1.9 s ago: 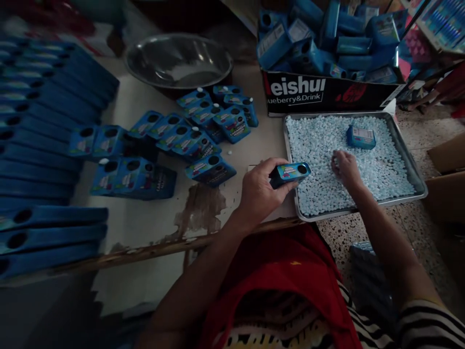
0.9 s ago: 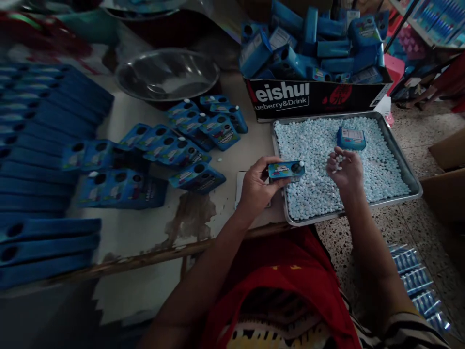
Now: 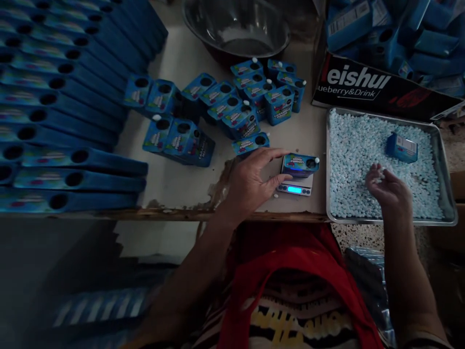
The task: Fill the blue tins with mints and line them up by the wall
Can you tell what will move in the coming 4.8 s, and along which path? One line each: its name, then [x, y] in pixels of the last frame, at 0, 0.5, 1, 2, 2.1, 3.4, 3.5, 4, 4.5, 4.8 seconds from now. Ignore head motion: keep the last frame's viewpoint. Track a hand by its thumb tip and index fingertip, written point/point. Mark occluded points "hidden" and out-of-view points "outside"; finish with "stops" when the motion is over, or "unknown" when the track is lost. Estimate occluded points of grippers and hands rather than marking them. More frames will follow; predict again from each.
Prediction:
handful of mints: [379, 175] [345, 158] [336, 158] hidden hidden hidden hidden hidden hidden hidden
left hand: [287, 173]/[288, 152] [281, 166]/[278, 146] [280, 171]/[279, 151] [277, 177]/[273, 154] [275, 178]/[271, 154] [285, 175]/[282, 150] [284, 175]/[280, 149] [281, 179]/[278, 157] [280, 179]/[278, 154] [303, 174]/[309, 152]
right hand: [383, 165]/[382, 167] [342, 148]/[342, 148] [324, 152]/[328, 151] [325, 150]/[327, 147] [344, 145]/[350, 141] [304, 166]/[306, 158] [303, 162]/[307, 155] [340, 156]/[339, 151] [302, 158]/[307, 159] [313, 146]/[314, 146]

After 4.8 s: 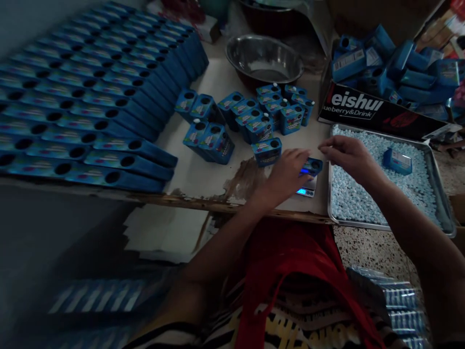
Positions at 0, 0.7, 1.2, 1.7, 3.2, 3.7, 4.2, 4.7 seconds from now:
blue mint tin: [311, 168] [111, 89] [160, 146] [149, 142] stops
blue mint tin: [267, 151] [282, 149] [307, 167] [306, 166] [306, 166] [276, 115] [139, 84] [151, 125]
blue mint tin: [217, 142] [217, 142] [217, 142] [217, 142] [217, 142] [217, 142] [215, 144] [284, 162]
left hand: [307, 176]/[313, 157] [124, 101]/[96, 66] [162, 149]/[162, 138] [155, 143]/[148, 119] [289, 139]/[291, 133] [273, 127]/[281, 104] [140, 91]/[123, 66] [161, 121]/[161, 118]
right hand: [317, 149]/[318, 151] [276, 153]/[283, 143] [301, 173]/[307, 163] [303, 189]/[303, 189] [350, 178]/[351, 177] [341, 162]/[339, 158] [232, 137]/[220, 137] [292, 166]/[295, 167]

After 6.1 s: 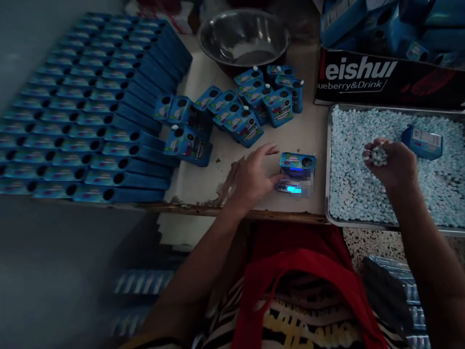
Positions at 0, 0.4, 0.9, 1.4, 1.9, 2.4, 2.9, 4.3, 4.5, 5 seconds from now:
blue mint tin: [296, 165] [296, 164] [297, 164] [297, 164] [297, 164] [297, 164] [291, 165] [297, 162] [291, 162] [173, 133]
handful of mints: [378, 155] [371, 163] [318, 144] [334, 130] [362, 165] [357, 162] hidden hidden hidden hidden
left hand: [284, 172]/[277, 145] [296, 178]/[288, 151] unknown
right hand: [378, 145]/[376, 145] [368, 138]/[372, 152] [330, 92]/[315, 130] [349, 83]/[335, 109] [352, 149]/[356, 150] [350, 150]/[351, 149] [298, 160]/[300, 161] [284, 117]/[289, 128] [294, 159]/[295, 161] [259, 120]/[264, 126]

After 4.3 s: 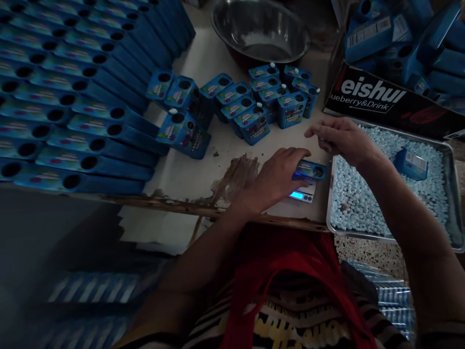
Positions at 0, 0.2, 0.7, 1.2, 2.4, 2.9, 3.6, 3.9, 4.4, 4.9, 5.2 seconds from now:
blue mint tin: [309, 171] [306, 171] [219, 132] [49, 31] [131, 104] stops
blue mint tin: [184, 134] [184, 134] [186, 134] [189, 134] [306, 170] stops
handful of mints: hidden hidden hidden hidden hidden [368, 187] [342, 141] [338, 144] [318, 162] hidden hidden
left hand: [300, 181]/[310, 158] [299, 180]/[304, 157] [238, 141]/[222, 115] [74, 26]/outside [145, 124]/[117, 71] [223, 154]/[224, 137] [271, 175]/[274, 154] [286, 175]/[285, 146] [295, 176]/[294, 150] [295, 175]/[293, 148] [287, 175]/[285, 148]
right hand: [306, 128]/[307, 137] [311, 169]/[309, 170] [283, 126]/[282, 131] [202, 121]/[194, 122] [314, 176]/[311, 173] [369, 172]/[373, 174] [354, 117]/[340, 128] [359, 113]/[334, 131] [325, 141]/[309, 151] [305, 171]/[303, 127] [355, 162]/[353, 135]

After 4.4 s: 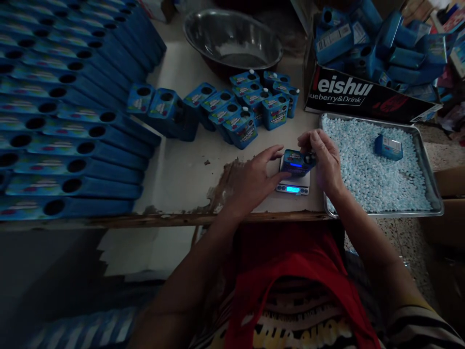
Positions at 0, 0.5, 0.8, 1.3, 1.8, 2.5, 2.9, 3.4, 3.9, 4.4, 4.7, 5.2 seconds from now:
handful of mints: hidden hidden hidden [338, 177] [362, 169] [319, 145] [345, 139] [350, 163] [353, 158] [354, 157] stops
left hand: [289, 169]/[284, 146] [289, 168]/[282, 144] [281, 170]/[275, 145] [282, 167]/[274, 145] [281, 161]/[271, 139] [258, 164]/[249, 146] [261, 163]/[253, 145] [292, 153]/[289, 153] [297, 157]/[296, 155] [288, 150]/[285, 142] [260, 157]/[257, 148] [255, 155]/[252, 146]
right hand: [312, 129]/[298, 142] [298, 156]/[290, 120] [340, 146]/[334, 124] [334, 173]/[335, 176] [367, 149]/[368, 159] [338, 106]/[316, 132] [351, 108]/[348, 125] [346, 144]/[346, 149] [351, 140]/[352, 149] [307, 156]/[313, 161] [297, 165]/[296, 163] [349, 143]/[342, 143]

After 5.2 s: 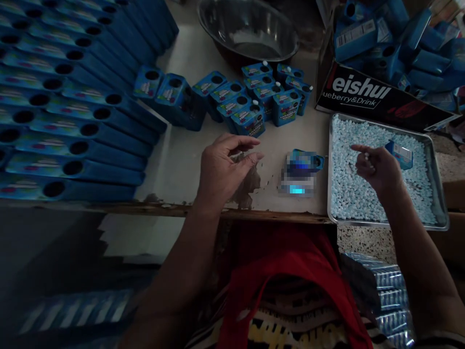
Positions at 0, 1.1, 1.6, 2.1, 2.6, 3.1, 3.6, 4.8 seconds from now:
blue mint tin: [306, 162] [306, 162] [306, 162] [306, 162] [315, 162] outside [109, 34] hidden
blue mint tin: [179, 99] [179, 99] [179, 99] [179, 99] [179, 99] [179, 99] [172, 104] [302, 164]
blue mint tin: [148, 83] [148, 83] [148, 83] [148, 83] [148, 83] [148, 83] [148, 83] [211, 125]
handful of mints: [366, 163] hidden [343, 163] [338, 153] [334, 141] hidden hidden hidden
left hand: [263, 153]/[260, 143] [284, 163]/[280, 145] [275, 154]/[269, 142] [282, 162]/[276, 146] [309, 169]/[319, 162] outside [123, 48]/[129, 28] [202, 127]/[213, 101]
right hand: [360, 149]/[352, 148] [325, 132]/[331, 139] [339, 149]/[339, 152] [319, 142]/[320, 157] [336, 128]/[338, 134] [197, 91]/[193, 97] [172, 101]/[168, 84] [337, 143]/[340, 150]

